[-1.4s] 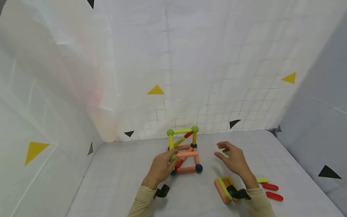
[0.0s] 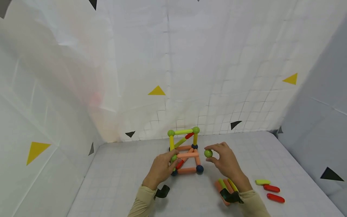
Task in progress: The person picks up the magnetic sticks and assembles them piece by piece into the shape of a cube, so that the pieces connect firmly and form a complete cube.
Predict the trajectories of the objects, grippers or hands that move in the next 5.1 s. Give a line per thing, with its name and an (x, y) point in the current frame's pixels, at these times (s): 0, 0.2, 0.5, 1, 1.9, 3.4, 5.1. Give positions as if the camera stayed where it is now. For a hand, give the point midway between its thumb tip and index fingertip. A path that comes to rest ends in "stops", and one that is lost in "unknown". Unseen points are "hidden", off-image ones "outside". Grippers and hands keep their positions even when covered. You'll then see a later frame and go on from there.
long orange magnetic stick: (222, 192) (222, 192) (222, 192) (222, 192) (221, 193) (200, 162) (201, 161)
right hand: (209, 155) (206, 156) (205, 156) (213, 160) (218, 185) (204, 157) unknown

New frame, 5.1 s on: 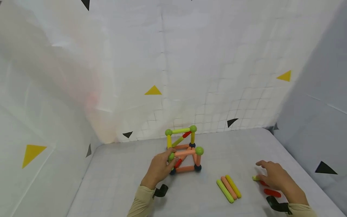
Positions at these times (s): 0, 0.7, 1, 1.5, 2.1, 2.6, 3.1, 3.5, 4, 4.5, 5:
short lime magnetic stick: (259, 178) (251, 174) (226, 164) (181, 162) stops
long yellow magnetic stick: (233, 186) (233, 186) (233, 186) (233, 186) (233, 186) (233, 186) (229, 182) (205, 171) (191, 168) stops

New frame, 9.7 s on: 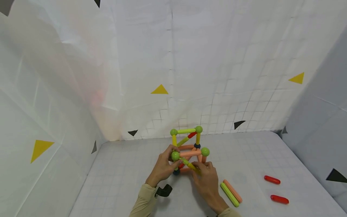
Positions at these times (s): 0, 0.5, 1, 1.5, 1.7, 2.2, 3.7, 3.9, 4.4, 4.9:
green magnetic ball: (205, 152) (205, 152) (205, 152) (205, 152) (205, 152) (203, 152) (181, 150) stops
long orange magnetic stick: (190, 154) (190, 154) (190, 154) (190, 154) (190, 154) (189, 154) (177, 139) stops
long orange magnetic stick: (204, 160) (204, 160) (204, 160) (204, 160) (204, 160) (203, 162) (181, 160) stops
left hand: (185, 156) (185, 156) (184, 157) (184, 157) (184, 156) (179, 155) (185, 159) (185, 162) (185, 164) (184, 165)
right hand: (195, 168) (193, 165) (191, 164) (191, 164) (202, 165) (203, 168) (213, 158) (208, 159) (208, 162) (225, 181)

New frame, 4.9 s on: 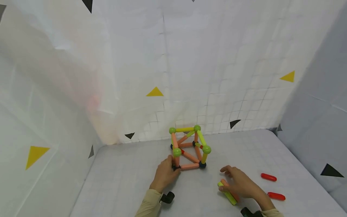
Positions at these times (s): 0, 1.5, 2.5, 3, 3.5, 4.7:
long lime magnetic stick: (227, 193) (195, 147) (190, 151) stops
short red magnetic stick: (268, 177) (268, 177) (268, 177) (268, 177) (268, 177) (205, 165)
left hand: (181, 166) (182, 152) stops
right hand: (223, 180) (199, 149) (193, 152) (215, 152) (266, 167) (209, 166)

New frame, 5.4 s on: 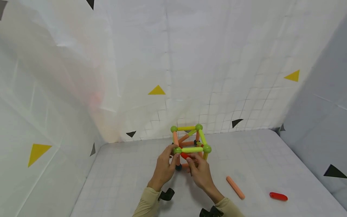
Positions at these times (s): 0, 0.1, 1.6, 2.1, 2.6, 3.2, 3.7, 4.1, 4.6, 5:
long orange magnetic stick: (235, 187) (235, 187) (232, 193) outside (203, 198) (199, 169) (196, 165) (196, 162) (195, 159) (196, 158)
right hand: (189, 157) (190, 157) (233, 196) outside unknown

